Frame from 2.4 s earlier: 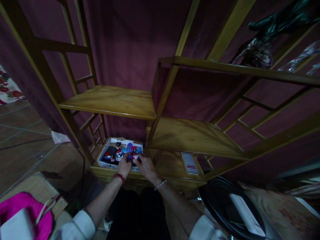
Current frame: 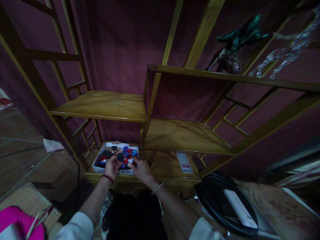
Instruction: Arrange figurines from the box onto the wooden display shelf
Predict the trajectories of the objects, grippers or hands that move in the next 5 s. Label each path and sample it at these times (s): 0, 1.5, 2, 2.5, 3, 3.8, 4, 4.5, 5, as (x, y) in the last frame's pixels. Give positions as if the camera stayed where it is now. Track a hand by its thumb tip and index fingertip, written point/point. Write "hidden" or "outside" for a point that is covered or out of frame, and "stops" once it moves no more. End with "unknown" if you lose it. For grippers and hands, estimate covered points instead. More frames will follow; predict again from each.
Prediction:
small white cat figurine: (130, 161) (137, 163) (138, 165) (140, 165) stops
black round figurine base: (120, 157) (132, 170) (133, 173) (136, 173) (137, 175) stops
left hand: (118, 157)/(121, 151) (128, 171)/(128, 162) (131, 174)/(130, 164) (133, 174)/(132, 168) (134, 175)/(133, 170) (134, 173)/(135, 170) (134, 173)/(135, 170) (135, 174)/(135, 171) (137, 177)/(134, 168)
right hand: (129, 164)/(128, 163) (135, 167)/(134, 164) (136, 168)/(136, 164) (138, 168)/(138, 164) (138, 169)/(138, 163) (140, 172)/(138, 165) (140, 171)/(138, 164) (140, 171)/(139, 164) (140, 170)/(141, 164)

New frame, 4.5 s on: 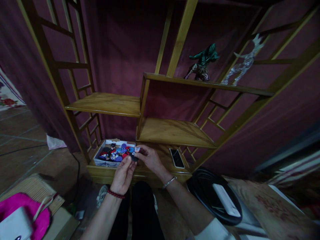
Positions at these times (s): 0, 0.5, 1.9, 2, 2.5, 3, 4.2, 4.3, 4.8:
left hand: (131, 157)/(131, 156) (132, 159)/(131, 153) (132, 158)/(132, 156) (131, 158)/(131, 156) (131, 158)/(131, 157) (131, 159)/(131, 158) (130, 159)/(134, 158) (130, 159)/(134, 158) (131, 160)/(138, 160)
right hand: (135, 155)/(134, 150) (135, 154)/(136, 151) (136, 154)/(136, 150) (136, 154)/(135, 149) (135, 155)/(135, 150) (135, 154)/(134, 149) (136, 158)/(134, 153) (137, 159)/(134, 153) (138, 161)/(135, 155)

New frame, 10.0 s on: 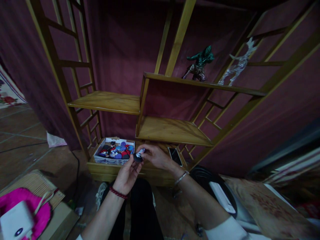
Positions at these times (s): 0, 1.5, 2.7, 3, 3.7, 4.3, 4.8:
small white cat figurine: (141, 153) (140, 154) (145, 153) (146, 151) (150, 150) (154, 146) (159, 143)
black round figurine base: (138, 159) (138, 161) (143, 159) (145, 158) (149, 157) (153, 153) (160, 150)
left hand: (133, 155)/(137, 155) (135, 159)/(136, 157) (141, 159)/(142, 154) (142, 157)/(142, 154) (147, 157)/(148, 153) (151, 152)/(152, 148) (157, 151)/(157, 145)
right hand: (141, 155)/(137, 153) (140, 158)/(137, 154) (145, 157)/(142, 151) (146, 156)/(143, 146) (151, 156)/(147, 147) (157, 154)/(155, 141) (161, 155)/(161, 145)

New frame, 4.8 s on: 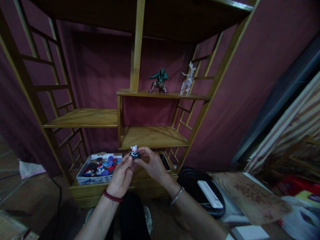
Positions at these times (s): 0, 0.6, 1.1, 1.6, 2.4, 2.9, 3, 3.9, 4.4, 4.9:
small white cat figurine: (134, 150) (137, 145) (140, 143) (146, 141) (147, 136) (148, 132) (148, 132) (146, 132) (146, 131) (144, 129)
black round figurine base: (135, 156) (138, 151) (141, 148) (146, 146) (147, 139) (148, 136) (148, 135) (145, 135) (145, 134) (144, 132)
left hand: (133, 158)/(133, 152) (136, 153)/(135, 150) (138, 150)/(138, 148) (143, 146)/(141, 147) (146, 140)/(143, 139) (146, 138)/(145, 135) (146, 138)/(145, 134) (144, 135)/(145, 134) (145, 134)/(145, 133) (143, 131)/(143, 130)
right hand: (136, 160)/(136, 151) (139, 156)/(140, 148) (141, 153)/(143, 146) (145, 150)/(148, 142) (146, 142)/(147, 135) (147, 138)/(148, 131) (147, 138)/(148, 130) (146, 135)/(145, 132) (146, 134)/(144, 132) (144, 134)/(143, 129)

